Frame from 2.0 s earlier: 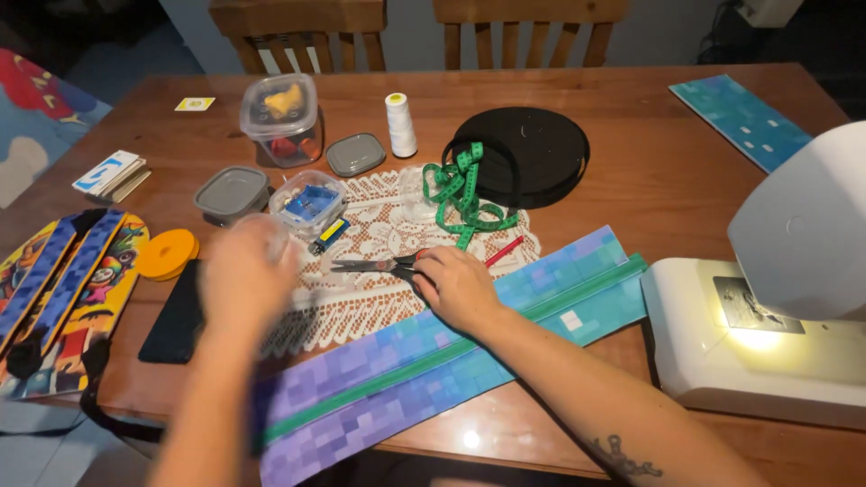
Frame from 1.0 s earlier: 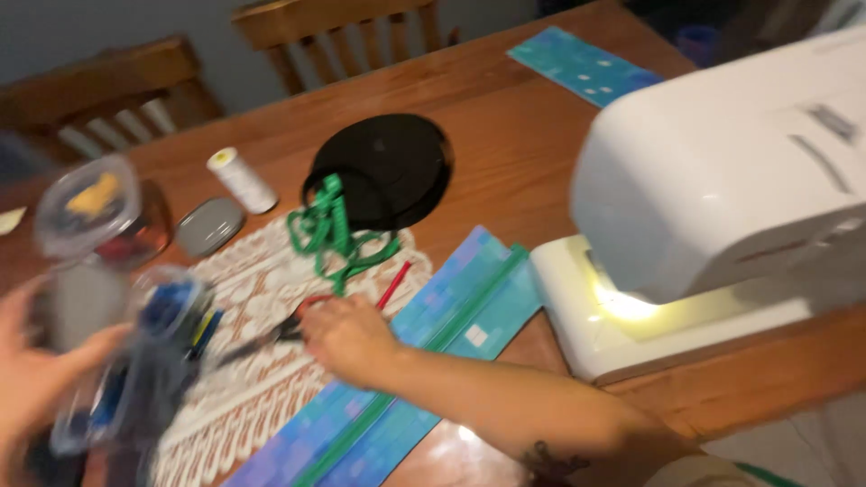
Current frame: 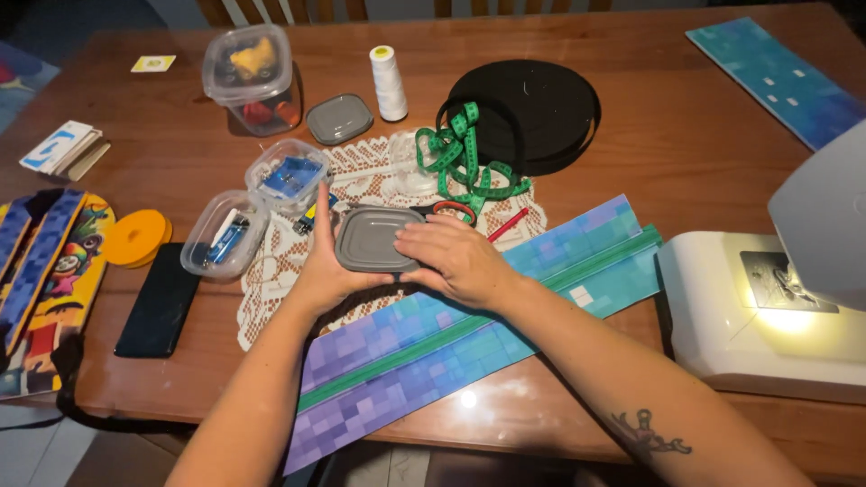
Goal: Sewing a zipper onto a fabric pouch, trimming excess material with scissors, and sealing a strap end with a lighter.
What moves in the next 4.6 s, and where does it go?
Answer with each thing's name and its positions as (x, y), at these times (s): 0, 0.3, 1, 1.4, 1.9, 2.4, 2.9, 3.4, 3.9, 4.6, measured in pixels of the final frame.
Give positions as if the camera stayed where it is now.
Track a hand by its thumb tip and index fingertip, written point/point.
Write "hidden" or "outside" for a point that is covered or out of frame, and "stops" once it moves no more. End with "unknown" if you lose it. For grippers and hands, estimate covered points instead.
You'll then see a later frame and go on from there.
small clear tub of metal zipper sliders: (379, 254) (378, 258) (402, 251) (408, 250) (407, 253) (407, 253) (400, 274) (410, 258) (411, 264) (191, 186)
gray plastic tub lid: (379, 238) (378, 241) (442, 187) (451, 186) (443, 182) (414, 220) (407, 254) (416, 245) (415, 246) (192, 164)
left hand: (393, 283)/(321, 184) (394, 289)/(313, 186) (408, 306)/(371, 190) (390, 260)/(400, 241) (385, 243)/(380, 240) (334, 224)/(324, 224) (334, 247)/(341, 229) (435, 289)/(415, 200) (429, 290)/(412, 200) (228, 183)/(168, 150)
right hand: (401, 278)/(394, 247) (402, 275)/(391, 253) (479, 186)/(470, 189) (482, 186)/(477, 191) (462, 193)/(460, 180) (439, 233)/(422, 214) (425, 303)/(402, 268) (432, 258)/(414, 215) (427, 255)/(415, 208) (428, 244)/(423, 237)

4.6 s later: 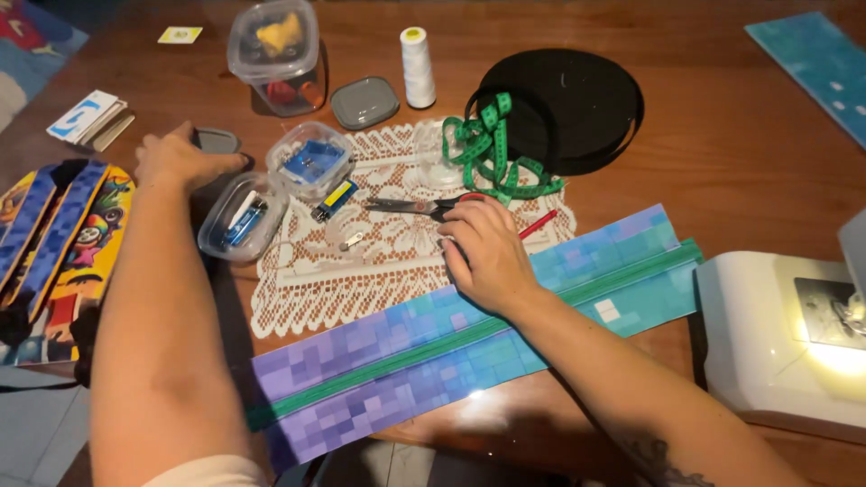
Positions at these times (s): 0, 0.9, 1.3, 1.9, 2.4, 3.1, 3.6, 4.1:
small clear tub of metal zipper sliders: (210, 162) (203, 184) stops
gray plastic tub lid: (211, 141) (198, 166) stops
purple and teal fabric panel with green zipper: (474, 333) (470, 341) outside outside outside outside outside outside
black and red scissors: (430, 207) (430, 207) (430, 207) (430, 207) (430, 207) (430, 207) (427, 208) (503, 482)
left hand: (246, 162)/(188, 125) (298, 431)/(305, 425) (18, 472)/outside outside outside outside outside outside
right hand: (447, 241)/(442, 232) (411, 350)/(415, 313) (371, 452)/(399, 428) outside outside (516, 332)/(520, 343) (459, 214)/(463, 210) outside

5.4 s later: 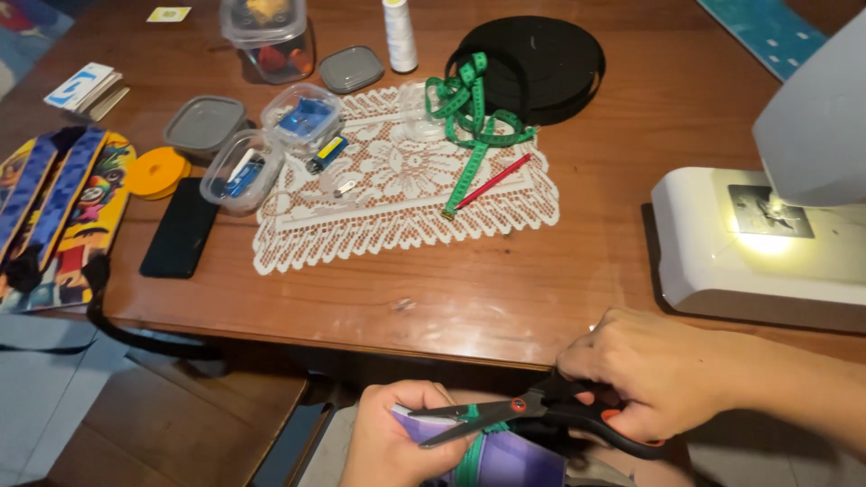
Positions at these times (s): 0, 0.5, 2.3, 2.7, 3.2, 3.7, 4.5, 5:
purple and teal fabric panel with green zipper: (480, 457) (465, 467) hidden (483, 412) outside outside outside outside
black and red scissors: (521, 407) (503, 412) (430, 165) stops
small metal zipper slider: (342, 191) (342, 191) (348, 193) (437, 315) (611, 397) outside outside outside
left hand: (475, 430)/(447, 439) (464, 444)/(431, 456) unknown
right hand: (595, 417)/(598, 400) (585, 403)/(584, 397) (353, 193)/(356, 199) (447, 318)/(454, 306) (610, 396)/(601, 382) outside outside outside

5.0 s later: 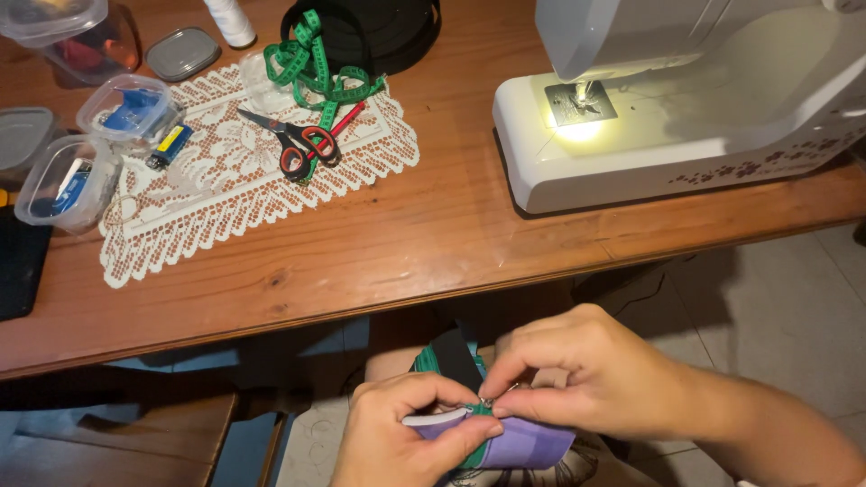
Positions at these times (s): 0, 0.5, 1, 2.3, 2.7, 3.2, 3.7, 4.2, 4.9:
purple and teal fabric panel with green zipper: (494, 436) (480, 417) (482, 410) (495, 415) (496, 420) (493, 418) (490, 417) (490, 402) (486, 393)
small metal zipper slider: (484, 403) (491, 389) (496, 376) (493, 392) (490, 392) (487, 390) (486, 383) (489, 375) (494, 373)
left hand: (500, 420)/(482, 407) (479, 402)/(477, 407) (478, 395)/(478, 399) (493, 407)/(484, 407) (494, 409)/(483, 408) (491, 406)/(480, 406) (487, 402)/(476, 403) (482, 394)/(479, 394) (471, 384)/(483, 389)
right hand: (493, 407)/(489, 395) (505, 396)/(510, 388) (503, 388)/(511, 381) (502, 387)/(497, 386) (506, 392)/(500, 389) (506, 394)/(495, 390) (505, 390)/(497, 385) (510, 377)/(503, 374) (514, 375)/(507, 370)

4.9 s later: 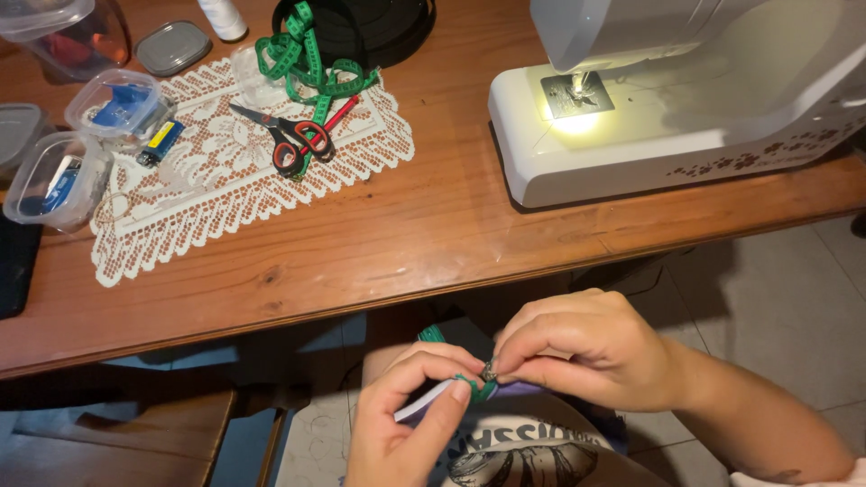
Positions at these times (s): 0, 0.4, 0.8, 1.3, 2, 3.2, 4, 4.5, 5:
purple and teal fabric panel with green zipper: (480, 391) (485, 391) (478, 401) (480, 407) (483, 406) (470, 384) (477, 375) (488, 323) (455, 326)
small metal zipper slider: (489, 371) (491, 376) (496, 394) hidden hidden (485, 362) hidden hidden (466, 353)
left hand: (466, 382)/(478, 387) (474, 384)/(476, 387) (478, 403)/(476, 402) (488, 417)/(483, 413) (500, 409)/(495, 409) (488, 384)/(483, 386) (472, 355)/(472, 346) (466, 322)/(470, 332) (417, 289)/(428, 289)
right hand: (509, 373)/(502, 367) (519, 381)/(505, 376) (525, 394)/(508, 394) (535, 407)/(509, 409) (537, 403)/(510, 407) (502, 374)/(499, 359) (491, 359)/(485, 343) (490, 360)/(484, 341) (481, 364)/(479, 351)

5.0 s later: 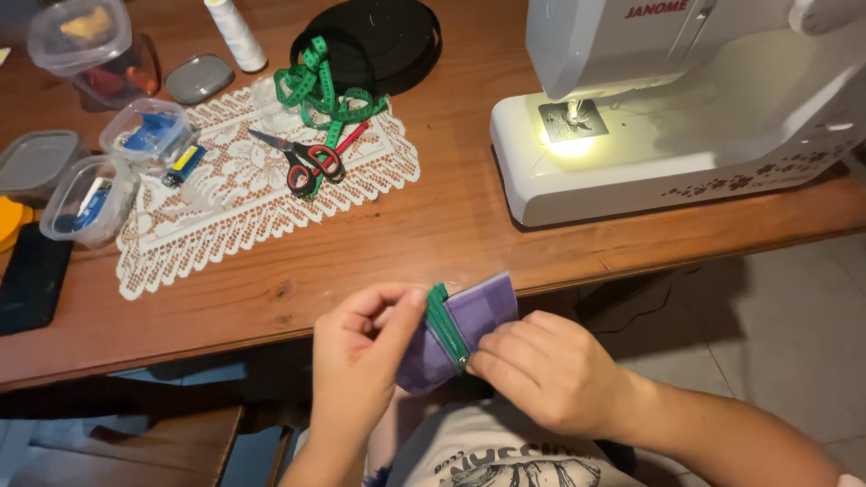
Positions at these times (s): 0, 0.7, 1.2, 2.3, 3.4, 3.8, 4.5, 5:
purple and teal fabric panel with green zipper: (453, 335) (423, 277) (411, 288) (342, 353) (436, 402) (427, 420) (446, 425) (454, 427)
black and red scissors: (294, 152) (294, 152) (294, 152) (274, 152) (418, 371) (441, 377) (458, 386) (465, 388)
small metal zipper slider: (464, 361) (452, 320) (446, 342) hidden hidden hidden hidden hidden
left hand: (418, 300)/(429, 300) (397, 232)/(393, 236) (389, 253)/(387, 256) (322, 349)/(324, 346) (427, 385)/(424, 368) (419, 401)/(414, 387) (384, 437)/(410, 403) (405, 430)/(417, 404)
right hand: (478, 371)/(476, 359) (474, 336)/(461, 319) (449, 361)/(460, 346) (299, 167)/(318, 140) (541, 425)/(575, 346) (541, 422)/(584, 351) (522, 383)/(572, 369) (536, 415)/(563, 373)

